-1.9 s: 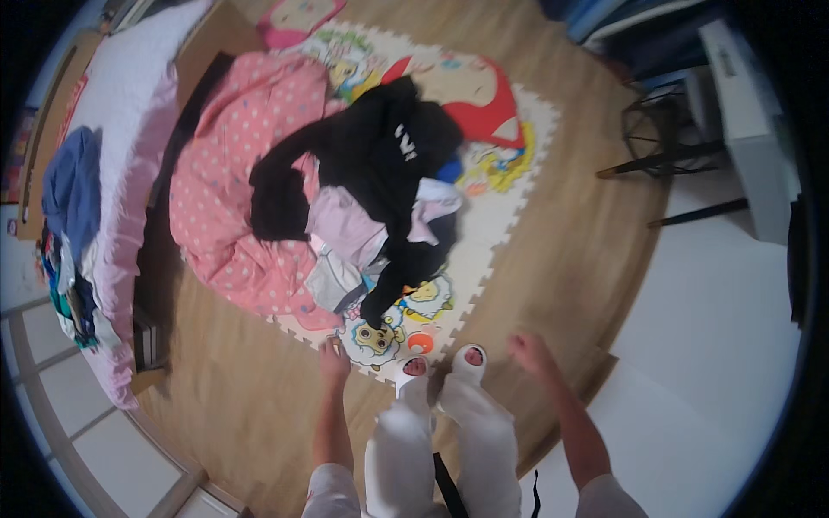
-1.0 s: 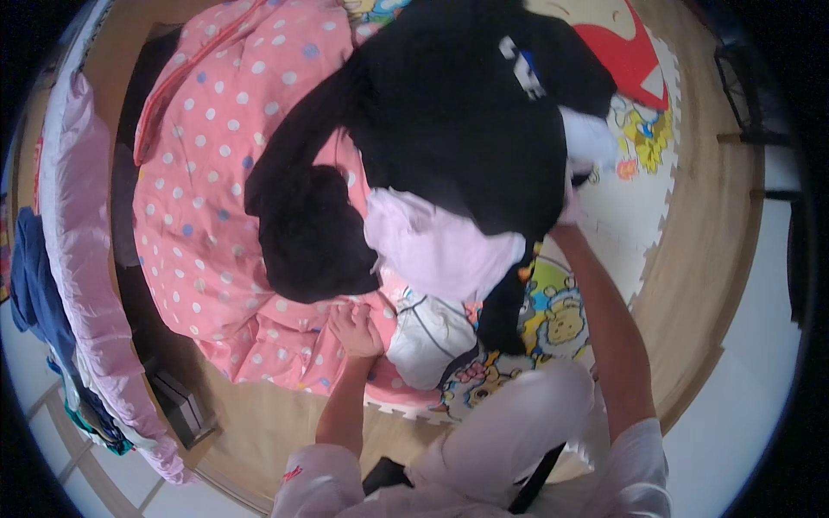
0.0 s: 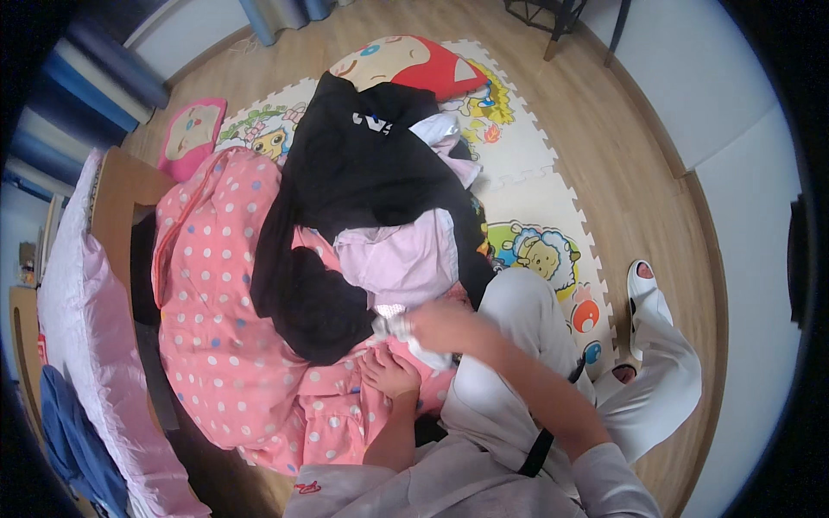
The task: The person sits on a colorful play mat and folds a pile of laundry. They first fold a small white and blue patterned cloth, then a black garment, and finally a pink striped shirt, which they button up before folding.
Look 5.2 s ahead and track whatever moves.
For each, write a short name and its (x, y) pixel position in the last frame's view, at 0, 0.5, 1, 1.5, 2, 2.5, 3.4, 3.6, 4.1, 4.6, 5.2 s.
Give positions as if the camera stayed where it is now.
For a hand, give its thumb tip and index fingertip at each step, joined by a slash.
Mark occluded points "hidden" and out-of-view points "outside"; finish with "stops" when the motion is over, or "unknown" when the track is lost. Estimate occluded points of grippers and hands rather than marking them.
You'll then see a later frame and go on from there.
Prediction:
white and blue patterned underwear: (421, 334) (388, 217) (388, 217) (388, 217) (388, 217) (388, 217) (388, 217) (388, 217) (388, 217) (388, 217) (380, 225)
left hand: (393, 355)/(380, 345) (397, 354)/(385, 343) (396, 353)/(383, 343) (395, 357)/(384, 344) (396, 356)/(382, 346) (395, 357)/(383, 347) (408, 365)/(398, 354) (417, 370)/(406, 356) (407, 369)/(397, 356) (519, 288)/(506, 288) (493, 287)/(483, 296)
right hand: (415, 335)/(419, 328) (495, 302)/(504, 280) (474, 287)/(482, 288) (474, 286)/(481, 287) (473, 286)/(481, 290) (471, 288)/(481, 290) (449, 284)/(466, 275) (513, 248)/(513, 248) (558, 227)/(549, 233) (505, 207)/(500, 207) (445, 257)/(423, 259)

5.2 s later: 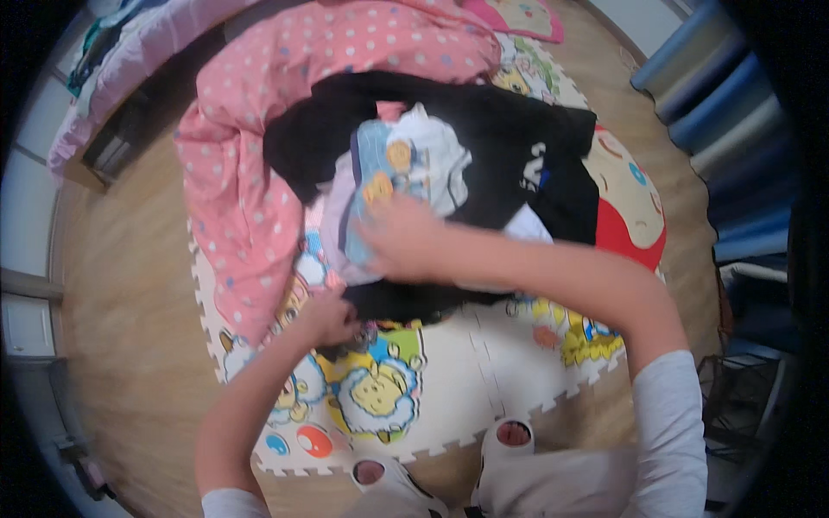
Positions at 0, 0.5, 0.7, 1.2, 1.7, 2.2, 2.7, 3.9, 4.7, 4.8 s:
white and blue patterned underwear: (408, 181) (424, 234) (425, 298) (390, 303) (388, 334) (384, 320) (383, 324) (401, 339) (378, 273) (373, 239)
left hand: (357, 328)/(350, 317) (342, 312)/(309, 267) (348, 376)/(350, 332) (343, 372)/(336, 330) (326, 348)/(320, 339) (311, 331)/(320, 319) (296, 320)/(294, 314) (330, 401)/(319, 377) (293, 316)/(274, 303) (289, 326)/(270, 311)
right hand: (373, 260)/(371, 234) (432, 217)/(402, 226) (456, 225)/(401, 250) (442, 269)/(437, 235) (435, 321)/(432, 300) (456, 321)/(451, 309) (470, 312)/(462, 290) (494, 354)/(497, 327) (484, 244)/(497, 242) (486, 248)/(501, 237)

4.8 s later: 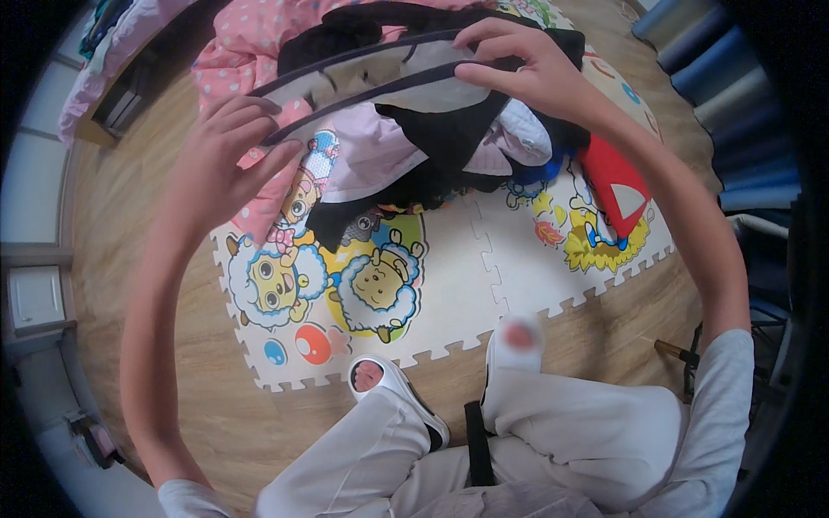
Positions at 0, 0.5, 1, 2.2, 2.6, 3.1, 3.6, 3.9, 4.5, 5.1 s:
white and blue patterned underwear: (369, 84) (298, 58) (422, 264) (401, 271) (417, 248) (403, 230) (401, 221) (403, 192) (437, 301) (418, 235)
left hand: (287, 144)/(272, 134) (220, 131)/(202, 103) (311, 264)/(305, 251) (430, 310)/(420, 288) (389, 248)/(396, 248) (377, 230)/(374, 221) (310, 210)/(321, 188) (294, 210)/(305, 202) (371, 342)/(377, 334) (364, 294)/(349, 278)
right hand: (466, 76)/(481, 79) (503, 56)/(501, 47) (492, 192)/(497, 190) (456, 261)/(441, 253) (464, 234)/(458, 221) (446, 219)/(449, 217) (473, 199)/(474, 191) (502, 175)/(504, 168) (508, 284)/(507, 283) (494, 255)/(504, 236)

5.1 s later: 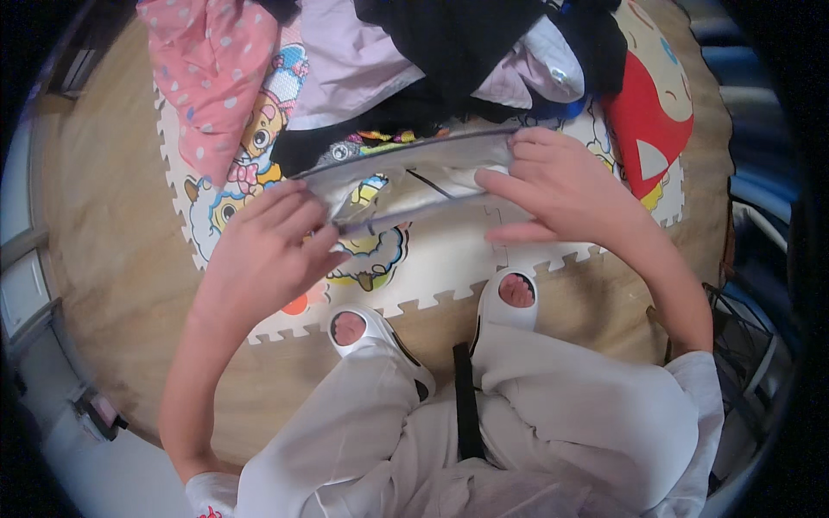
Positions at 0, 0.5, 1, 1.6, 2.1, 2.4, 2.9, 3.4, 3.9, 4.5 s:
white and blue patterned underwear: (408, 184) (427, 132) (410, 230) (423, 232) (411, 162) (403, 98) (403, 161) (396, 172) (410, 217) (396, 189)
left hand: (339, 260)/(319, 243) (307, 226)/(294, 234) (376, 304)/(380, 294) (370, 290)/(365, 272) (309, 192)/(303, 170) (417, 192)/(390, 112) (383, 201)/(343, 110) (362, 238)/(377, 227) (386, 270)/(397, 251) (353, 208)/(344, 180)
right hand: (504, 215)/(520, 193) (517, 199)/(540, 189) (489, 254)/(469, 234) (501, 239)/(497, 217) (491, 129)/(493, 114) (401, 167)/(404, 122) (447, 145)/(422, 107) (467, 227)/(449, 217) (457, 258)/(447, 234) (446, 214)/(442, 164)

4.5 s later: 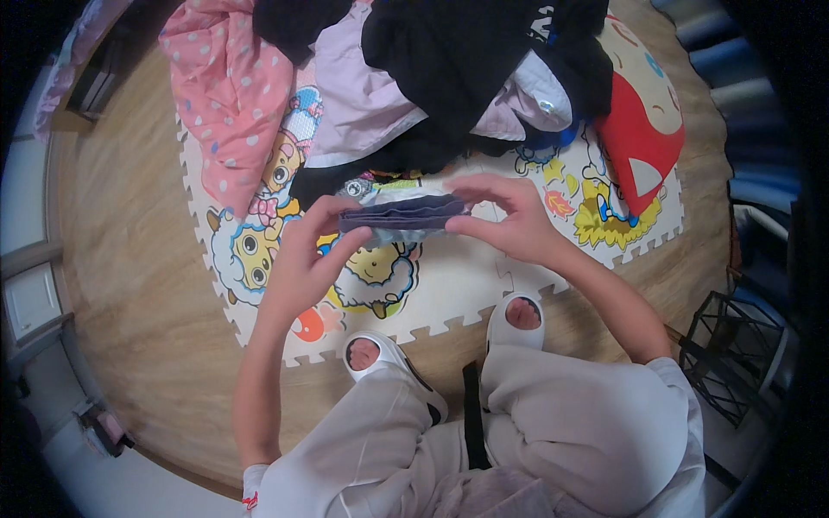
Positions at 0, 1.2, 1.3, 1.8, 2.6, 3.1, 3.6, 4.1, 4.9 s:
white and blue patterned underwear: (404, 218) (410, 233) (409, 232) (430, 256) (440, 252) stops
left hand: (366, 235)/(358, 210) (362, 247)/(365, 225) (358, 239)/(364, 220) (417, 316)/(421, 301) (447, 321)/(454, 283) (426, 296)/(436, 278) (398, 216)/(395, 205) (436, 296)/(447, 275) (404, 263)/(387, 253)
right hand: (450, 238)/(444, 194) (453, 231)/(450, 211) (454, 223)/(452, 201) (475, 291)/(474, 284) (489, 217)/(492, 212) (480, 222)/(477, 215) (459, 221)/(459, 214) (431, 244)/(413, 219) (479, 255)/(493, 253)

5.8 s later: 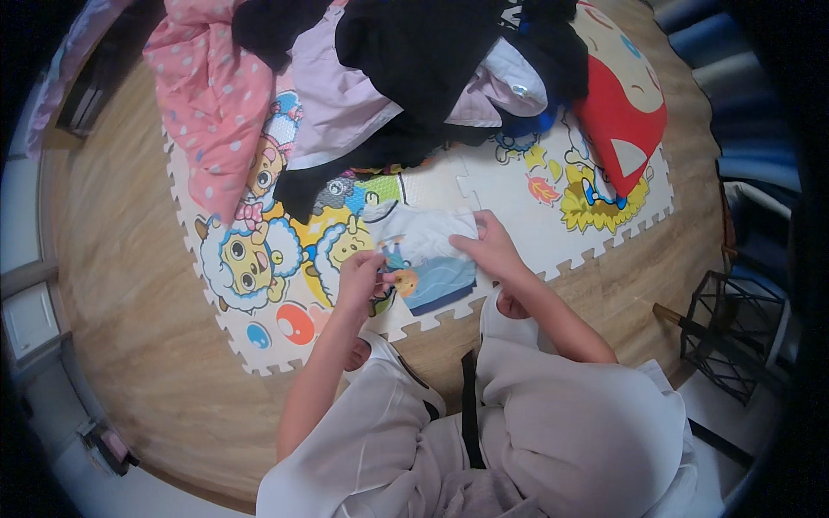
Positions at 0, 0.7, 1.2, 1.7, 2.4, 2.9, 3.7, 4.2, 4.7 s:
white and blue patterned underwear: (425, 254) (408, 210) (429, 247) (429, 244) (426, 225) (347, 242) hidden hidden (270, 295)
plain black garment: (378, 146) (378, 146) (378, 146) (378, 146) (378, 146) (378, 146) (354, 152) (307, 164) (213, 1)
pink striped shirt: (333, 101) (333, 101) (333, 101) (333, 101) (333, 101) (333, 101) (478, 184) (412, 229) (412, 229)
left hand: (381, 253)/(384, 259) (374, 245)/(375, 235) (388, 284)/(407, 262) (392, 261)/(389, 259) (426, 243)/(420, 205) (342, 277)/(320, 239) (339, 225)/(330, 182) (207, 271)/(220, 235) unknown
right hand: (452, 238)/(463, 218) (454, 224)/(460, 173) (480, 258)/(459, 252) (459, 250)/(458, 242) (449, 234)/(441, 197) (474, 216)/(469, 181) (375, 288)/(363, 254) (391, 165)/(377, 121) unknown

